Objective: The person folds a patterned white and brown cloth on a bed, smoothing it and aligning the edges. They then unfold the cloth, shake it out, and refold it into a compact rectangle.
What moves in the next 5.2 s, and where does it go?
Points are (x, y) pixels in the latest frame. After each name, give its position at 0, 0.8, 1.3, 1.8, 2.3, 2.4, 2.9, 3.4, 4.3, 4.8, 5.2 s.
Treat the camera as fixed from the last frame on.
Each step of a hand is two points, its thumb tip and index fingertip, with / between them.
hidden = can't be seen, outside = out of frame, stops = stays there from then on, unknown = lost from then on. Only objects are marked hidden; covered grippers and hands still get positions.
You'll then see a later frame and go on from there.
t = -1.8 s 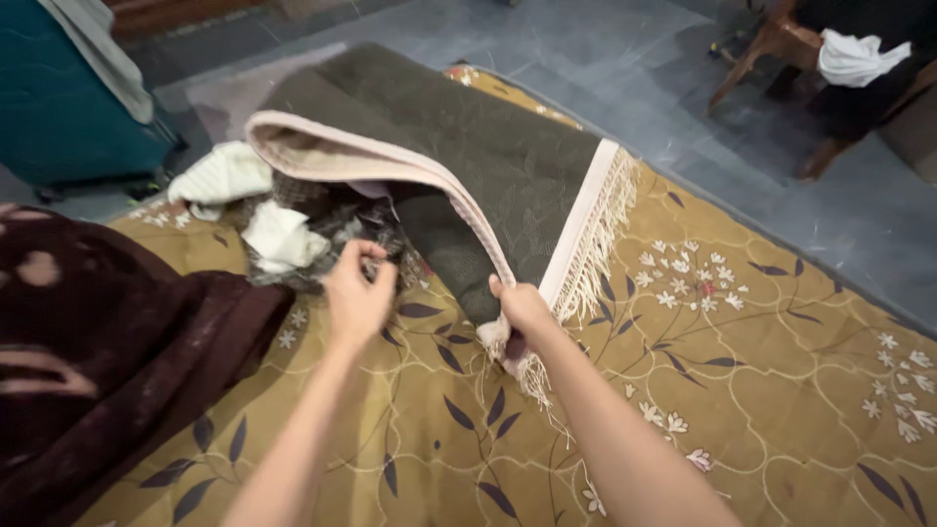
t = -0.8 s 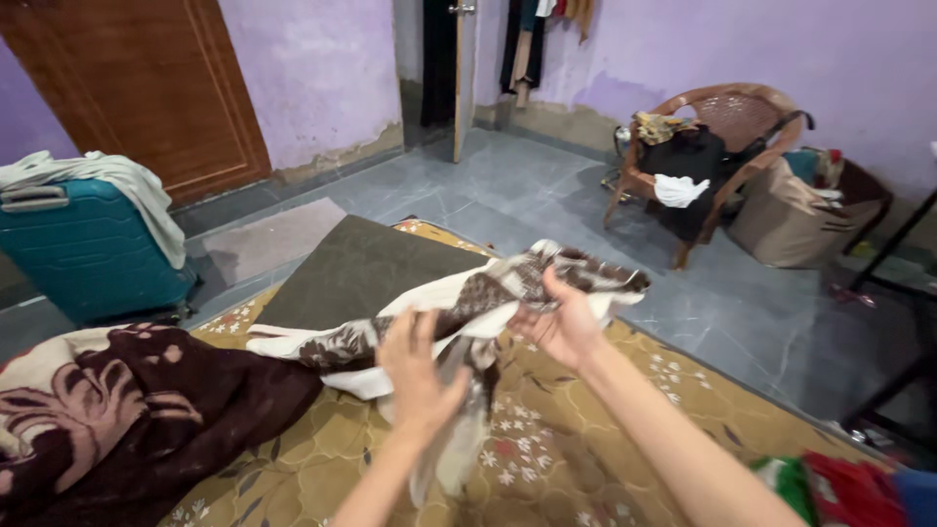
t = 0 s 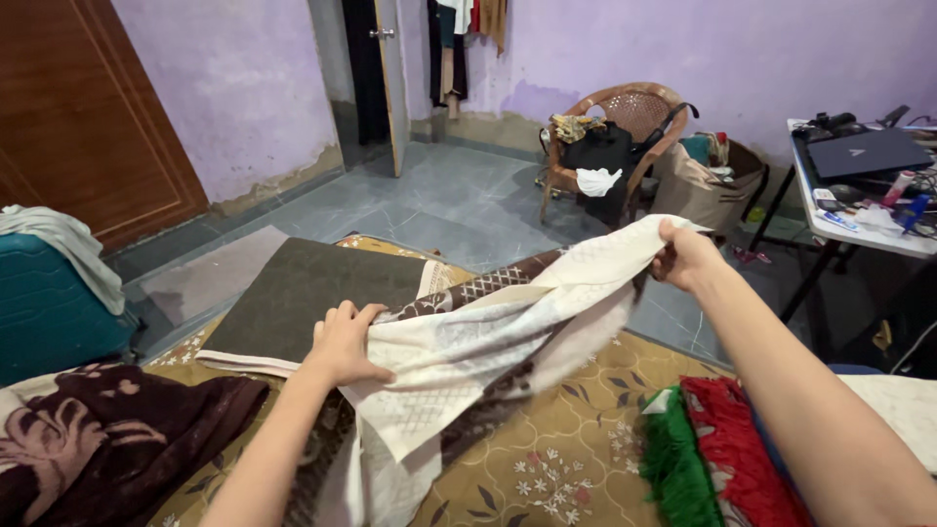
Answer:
white and brown patterned cloth: (483, 344) (492, 381) (469, 403) (505, 369) (482, 411) (480, 418) (506, 362) (524, 408) (503, 377) (521, 389) (509, 341)
left hand: (387, 378)/(382, 313) (355, 267)/(352, 267) (431, 231)/(426, 227) (466, 345)/(459, 332) (458, 297)/(452, 288) (470, 306)/(464, 295) (411, 322)/(405, 313) (473, 302)/(467, 291) (409, 284)/(408, 283) (475, 315)/(462, 290) (406, 267)/(406, 265)
right hand: (660, 221)/(658, 231) (611, 272)/(623, 276) (446, 311)/(458, 285) (536, 225)/(522, 224) (467, 320)/(462, 264) (461, 327)/(443, 274) (549, 246)/(548, 234) (471, 319)/(456, 274) (529, 274)/(524, 249) (493, 273)/(484, 265) (538, 225)/(534, 212)

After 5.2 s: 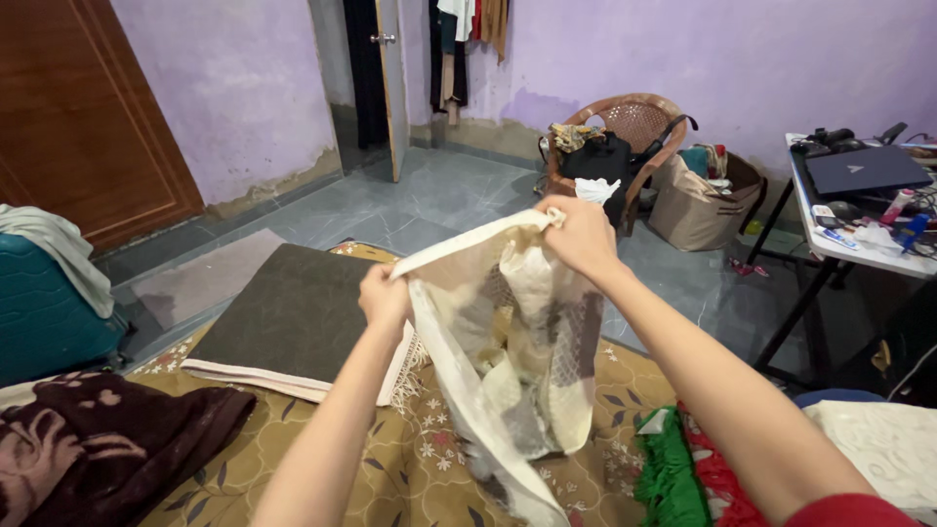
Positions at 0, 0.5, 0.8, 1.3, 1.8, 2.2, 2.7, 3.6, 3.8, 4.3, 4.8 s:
white and brown patterned cloth: (509, 351) (481, 391) (491, 376) (475, 344) (471, 382) (473, 365) (467, 376) (447, 404) (458, 454) (437, 407) (464, 420)
left hand: (404, 272)/(404, 270) (474, 271)/(457, 258) (452, 310)/(445, 289) (385, 287)/(387, 286) (449, 299)/(441, 279) (334, 304)/(340, 296) (254, 333)/(256, 316) (266, 375)/(246, 369) (308, 397)/(282, 380) (246, 352)/(253, 349) (365, 328)/(354, 299)
right hand: (541, 232)/(537, 218) (460, 293)/(462, 273) (481, 255)/(482, 250) (532, 236)/(552, 227) (469, 281)/(459, 270) (525, 315)/(509, 288) (627, 265)/(642, 275) (585, 298)/(594, 297) (576, 346)/(577, 339) (569, 290)/(567, 295) (508, 306)/(510, 290)

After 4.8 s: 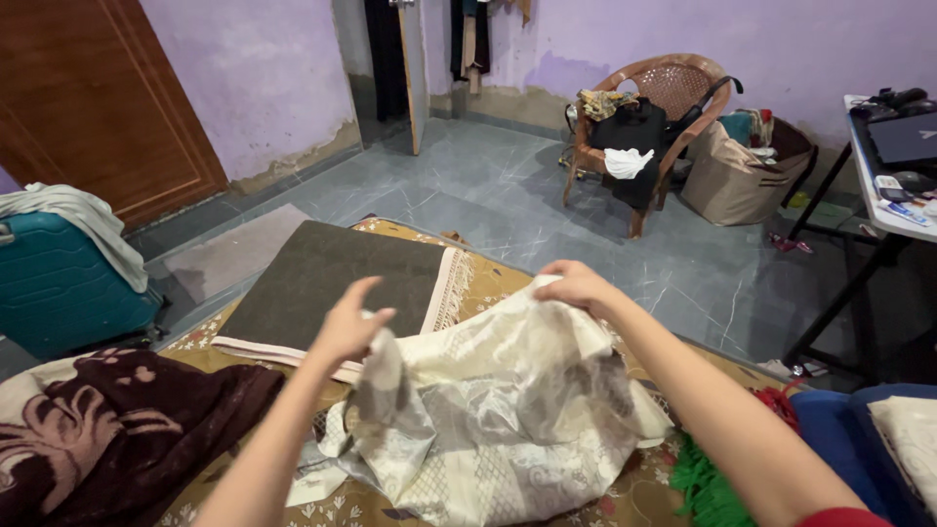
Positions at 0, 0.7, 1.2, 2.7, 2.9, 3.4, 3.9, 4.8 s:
white and brown patterned cloth: (490, 410) (484, 417) (491, 419) (485, 448) (486, 448) (482, 444) (494, 421) (488, 407)
left hand: (389, 315)/(378, 286) (454, 311)/(453, 319) (465, 306)/(454, 265) (479, 300)/(477, 286) (478, 301)/(475, 286) (467, 303)/(467, 297) (461, 338)/(447, 298) (433, 293)/(430, 290)
right hand: (537, 294)/(539, 276) (511, 326)/(520, 317) (521, 278)/(523, 279) (488, 301)/(488, 288) (487, 305)/(485, 288) (488, 312)/(476, 289) (499, 244)/(501, 248) (518, 219)/(520, 224)

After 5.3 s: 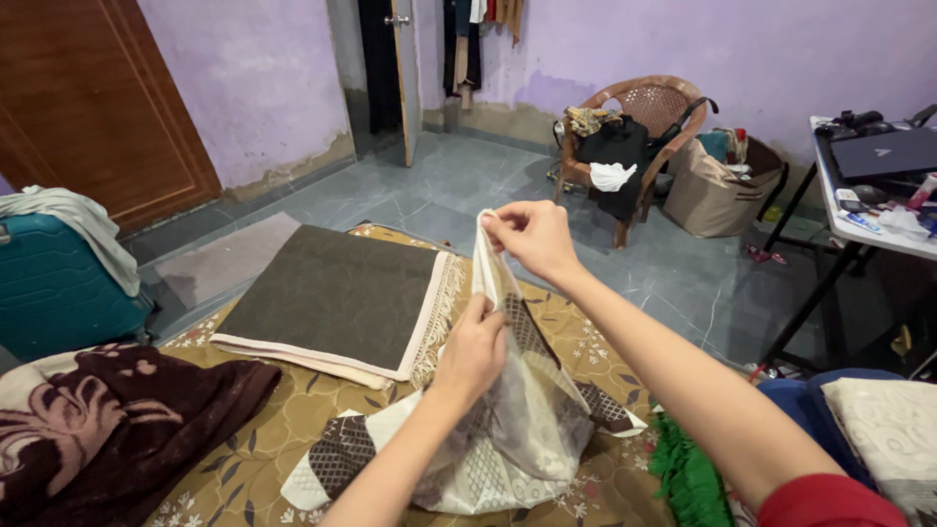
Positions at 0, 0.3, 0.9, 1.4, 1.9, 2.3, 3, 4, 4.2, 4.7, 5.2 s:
white and brown patterned cloth: (501, 403) (503, 399) (502, 392) (461, 330) (492, 331) (482, 329) (497, 329) (495, 329) (495, 329) (500, 330) (502, 335)
left hand: (504, 329)/(507, 322) (526, 299)/(499, 295) (484, 302)/(475, 306) (423, 233)/(421, 212) (450, 283)/(447, 277) (439, 315)/(439, 296) (470, 340)/(470, 327) (456, 338)/(433, 352) (440, 326)/(423, 344) (451, 365)/(455, 357) (502, 371)/(479, 363)
right hand: (488, 218)/(489, 221) (485, 206)/(486, 210) (518, 193)/(519, 196) (540, 133)/(542, 136) (526, 127)/(527, 127) (534, 118)/(535, 118) (540, 120)/(542, 120) (544, 121)/(546, 120) (542, 123)/(544, 122) (542, 124)/(544, 123) (539, 128)/(539, 128)

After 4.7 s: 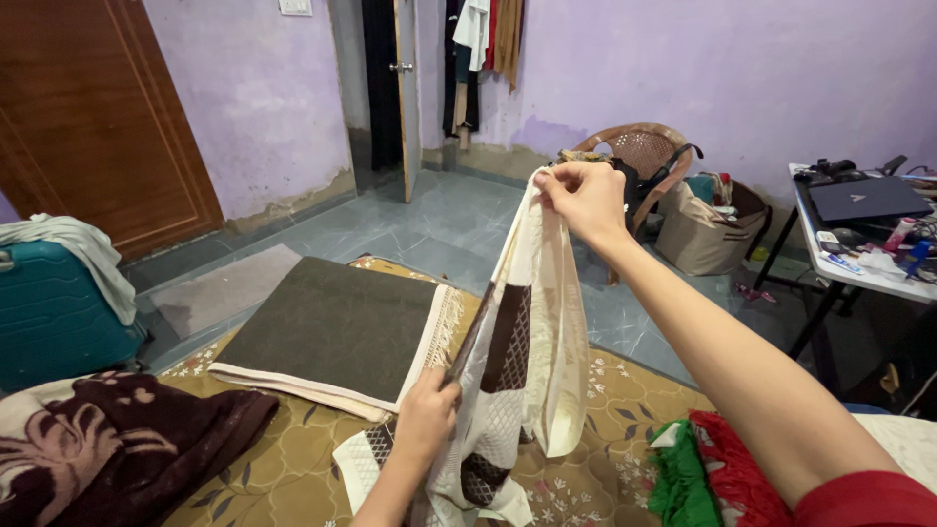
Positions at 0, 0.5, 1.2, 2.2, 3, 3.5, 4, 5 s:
white and brown patterned cloth: (501, 362) (503, 366) (488, 370) (473, 370) (498, 400) (507, 410) (517, 405) (516, 396)
left hand: (453, 395)/(456, 388) (501, 402)/(479, 394) (375, 338)/(374, 340) (340, 287)/(335, 274) (469, 288)/(464, 287) (476, 316)/(474, 299) (468, 337)/(459, 327) (394, 342)/(404, 325)
right hand: (540, 175)/(542, 174) (538, 178)/(538, 178) (596, 209)/(599, 211) (625, 225)/(632, 228) (517, 274)/(520, 260) (504, 311)/(500, 298) (521, 298)/(504, 286) (545, 289)/(528, 278)

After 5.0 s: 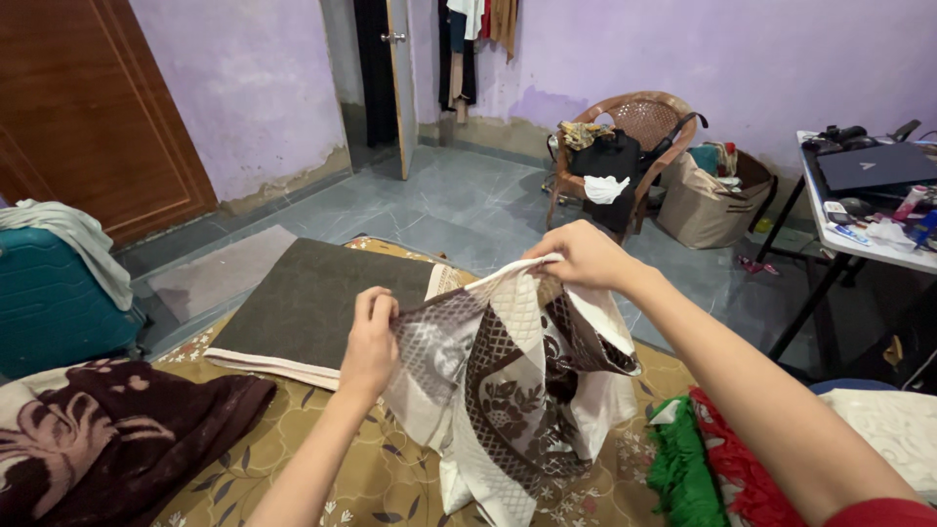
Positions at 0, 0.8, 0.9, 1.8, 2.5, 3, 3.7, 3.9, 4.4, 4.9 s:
white and brown patterned cloth: (512, 384) (530, 390) (530, 391) (565, 361) (553, 350) (535, 351) (536, 352) (532, 352) (527, 350) (525, 358)
left hand: (386, 330)/(396, 312) (489, 320)/(485, 305) (499, 335)/(488, 311) (524, 393)/(524, 371) (508, 322)/(509, 316) (493, 303)/(471, 303) (451, 320)/(463, 306) (468, 311)/(469, 303) (429, 329)/(434, 324) (486, 341)/(458, 337)
right hand: (542, 272)/(524, 261) (530, 282)/(509, 268) (530, 281)/(511, 267) (563, 238)/(550, 227) (552, 235)/(536, 222) (534, 241)/(515, 227) (554, 242)/(534, 230) (554, 241)/(533, 229) (561, 240)/(540, 228) (540, 243)/(522, 233)

